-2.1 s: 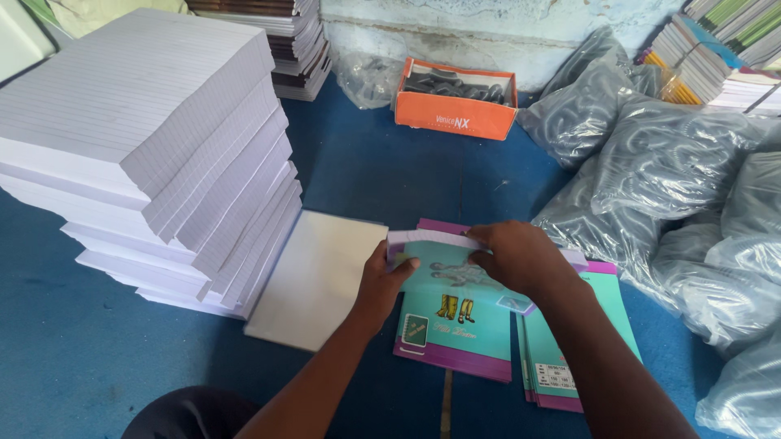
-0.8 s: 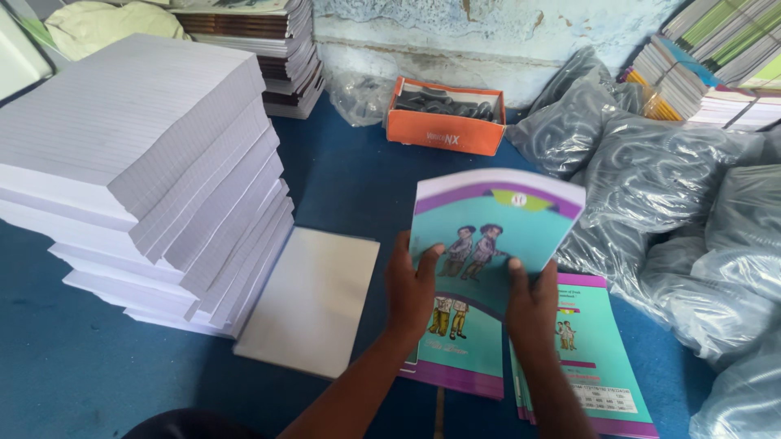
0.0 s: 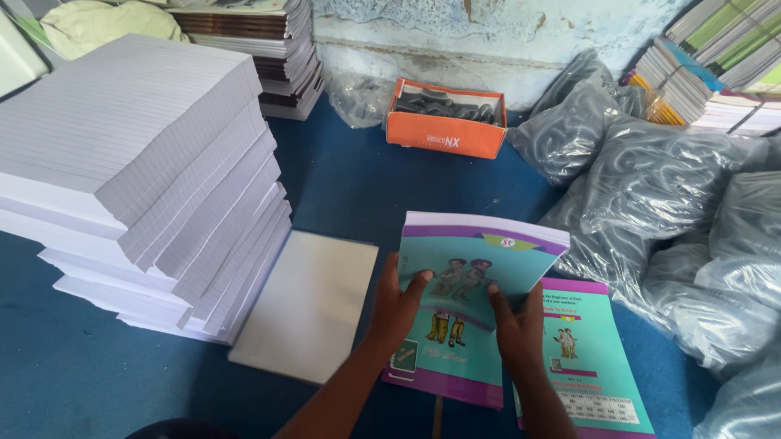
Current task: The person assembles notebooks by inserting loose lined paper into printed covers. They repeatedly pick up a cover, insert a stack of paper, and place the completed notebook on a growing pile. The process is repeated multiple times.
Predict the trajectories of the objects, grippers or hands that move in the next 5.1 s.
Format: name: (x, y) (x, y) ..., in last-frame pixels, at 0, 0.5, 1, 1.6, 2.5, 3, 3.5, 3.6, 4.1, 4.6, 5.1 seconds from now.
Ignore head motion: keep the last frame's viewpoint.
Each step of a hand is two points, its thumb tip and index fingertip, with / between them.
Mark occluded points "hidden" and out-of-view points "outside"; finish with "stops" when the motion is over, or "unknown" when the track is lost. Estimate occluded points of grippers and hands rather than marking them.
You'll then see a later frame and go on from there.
assembled teal and purple notebook: (470, 271) (471, 269) (470, 273) (479, 265) (476, 255) (449, 292) (443, 301) (443, 301) (442, 278) (446, 203) (444, 192)
left hand: (428, 271)/(420, 261) (430, 272)/(419, 261) (430, 273)/(417, 263) (434, 265)/(422, 258) (435, 251)/(427, 241) (421, 278)/(412, 276) (416, 290)/(412, 288) (416, 291)/(413, 289) (416, 267)/(403, 267) (424, 196)/(413, 195) (424, 186)/(413, 185)
right hand: (493, 290)/(509, 273) (493, 289)/(509, 269) (489, 294)/(510, 274) (492, 287)/(511, 271) (500, 276)/(508, 264) (479, 295)/(484, 295) (470, 303)/(473, 310) (473, 302)/(472, 312) (490, 287)/(487, 293) (483, 205)/(480, 211) (477, 196)/(475, 200)

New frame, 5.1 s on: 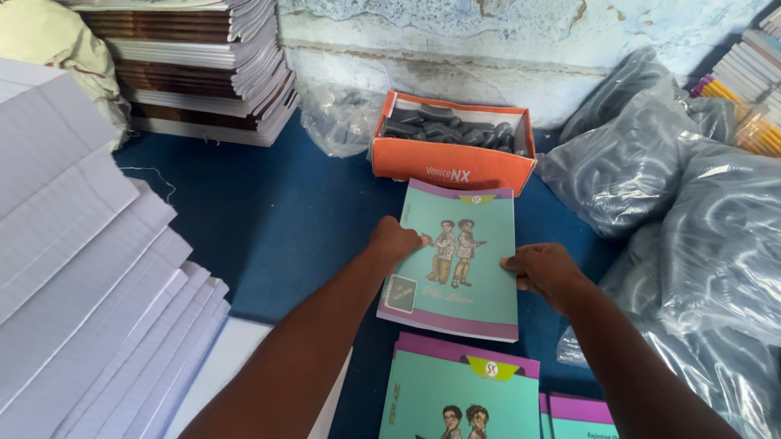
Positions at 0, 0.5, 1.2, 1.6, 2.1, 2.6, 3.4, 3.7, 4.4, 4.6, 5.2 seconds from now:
left hand: (425, 239)/(410, 235) (428, 230)/(416, 226) (427, 235)/(396, 220) (428, 237)/(390, 220) (406, 220)/(385, 220) (397, 227)/(380, 217) (392, 384)/(394, 373) outside outside outside outside
right hand: (504, 257)/(501, 260) (501, 250)/(502, 247) (499, 252)/(521, 237) (492, 250)/(496, 234) (490, 248)/(494, 235) (499, 250)/(503, 229) (462, 384)/(467, 354) outside/(453, 408) outside outside outside/(424, 418)

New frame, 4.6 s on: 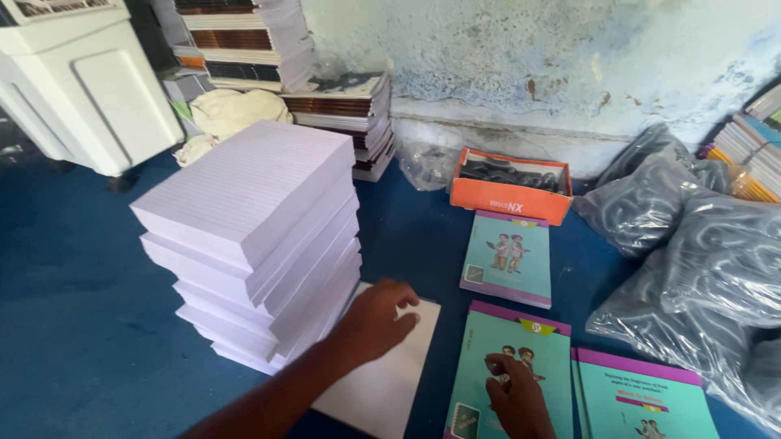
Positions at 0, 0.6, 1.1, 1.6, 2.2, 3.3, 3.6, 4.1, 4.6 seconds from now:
left hand: (417, 320)/(412, 307) (346, 255)/(345, 235) (278, 219)/(278, 200) (280, 231)/(258, 204) (287, 225)/(262, 200) (273, 218)/(257, 199) (271, 213)/(259, 197) (270, 197)/(257, 185) (280, 216)/(254, 205)
right hand: (491, 377)/(491, 360) (483, 384)/(486, 366) (478, 384)/(481, 363) (479, 389)/(483, 365) (478, 391)/(479, 366) (464, 368)/(469, 349) (389, 257)/(385, 245) (310, 155)/(308, 191) (293, 170)/(294, 189)

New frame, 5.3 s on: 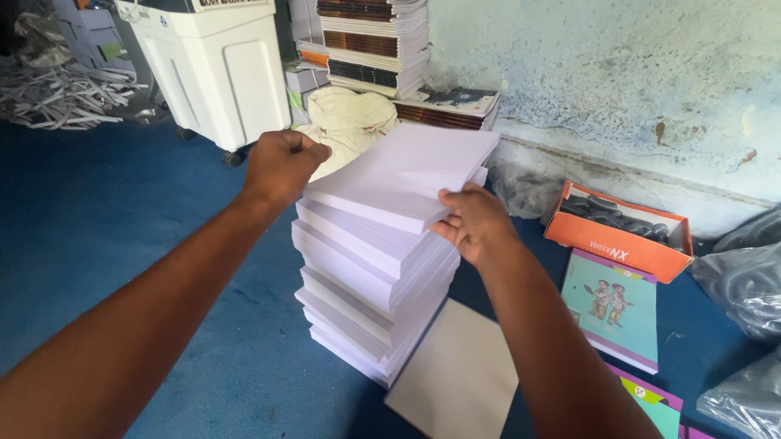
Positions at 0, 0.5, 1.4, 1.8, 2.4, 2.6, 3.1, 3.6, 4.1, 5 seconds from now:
bundle of lined paper: (406, 169) (475, 161) (645, 345) (606, 411) (575, 427) (570, 426) (559, 422) (551, 409) (553, 411) (555, 427)
teal front cover with two cartoon students: (647, 412) (647, 412) (647, 412) (647, 412) (647, 412) (647, 412) outside outside outside (653, 431)
left hand: (329, 151)/(322, 162) (401, 155)/(388, 162) (564, 319)/(570, 335) (566, 389)/(544, 369) (544, 411)/(524, 384) (539, 412)/(518, 386) (527, 410)/(508, 390) (520, 401)/(501, 383) (522, 404)/(506, 384) (526, 414)/(520, 397)
right hand: (445, 192)/(443, 188) (527, 191)/(520, 179) (728, 404)/(702, 371) outside/(663, 432) outside outside outside outside outside outside

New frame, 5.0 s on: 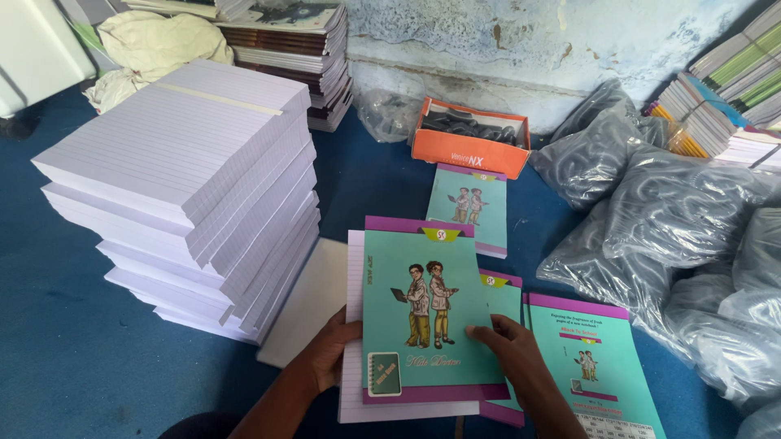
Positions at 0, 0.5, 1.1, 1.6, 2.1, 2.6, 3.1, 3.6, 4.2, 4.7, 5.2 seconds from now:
bundle of lined paper: (406, 327) (440, 327) (468, 324) (470, 330) stops
teal front cover with two cartoon students: (430, 306) (463, 310) (492, 309) (495, 313) (489, 321) stops
left hand: (377, 324)/(381, 310) (414, 303)/(416, 291) (445, 306)/(440, 291) (435, 297)/(442, 305) (421, 294)/(438, 305) (436, 301)/(438, 306) (434, 303)/(437, 307) (438, 302)/(441, 309) (448, 322)/(437, 304) stops
right hand: (471, 328)/(474, 327) (489, 336)/(490, 336) (506, 344)/(505, 340) (503, 350)/(504, 343) (500, 356)/(503, 354) (498, 356)/(502, 351) (497, 355)/(504, 351) (498, 354)/(505, 350) (498, 356)/(501, 349) (510, 341)/(521, 357) (533, 372)/(571, 371)

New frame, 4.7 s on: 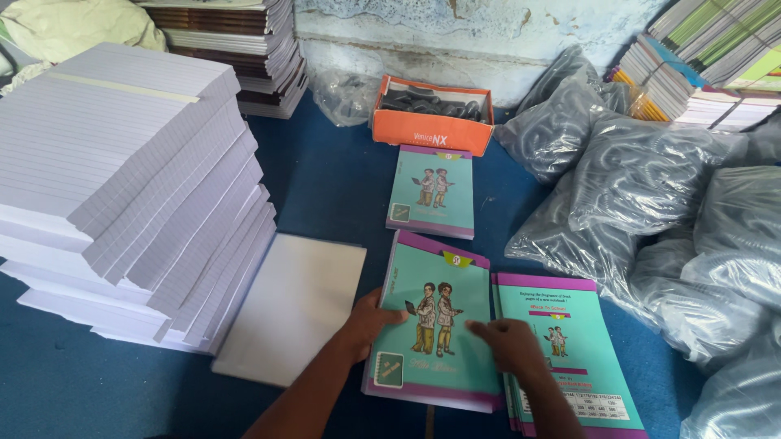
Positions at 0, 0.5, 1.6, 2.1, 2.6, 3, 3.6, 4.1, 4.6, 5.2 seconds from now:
bundle of lined paper: (431, 323) (434, 321) (432, 290) (428, 290) (436, 309) (439, 315) (439, 317) stops
teal front cover with two cartoon students: (434, 320) (434, 317) (432, 287) (428, 286) (436, 306) (442, 312) (441, 313) (440, 315) stops
teal back cover with printed table: (560, 345) (561, 347) (556, 280) (458, 339) (444, 338) (440, 335) (439, 334) (437, 333) hidden hidden
left hand: (405, 317)/(400, 293) (404, 316)/(401, 294) (397, 291)/(401, 262) (392, 291)/(396, 264) (405, 306)/(404, 287) (412, 310)/(410, 288) (413, 310)/(406, 289) (413, 306)/(405, 296) (414, 313)/(390, 297) (395, 302)/(382, 289)
right hand: (473, 326)/(487, 340) (499, 354)/(536, 349) (605, 279)/(606, 260) (503, 315)/(501, 304) (506, 304)/(486, 316) (513, 296)/(489, 321) (476, 319)/(476, 325) (473, 322)/(475, 327) (471, 324)/(477, 326) (465, 323)/(482, 323)

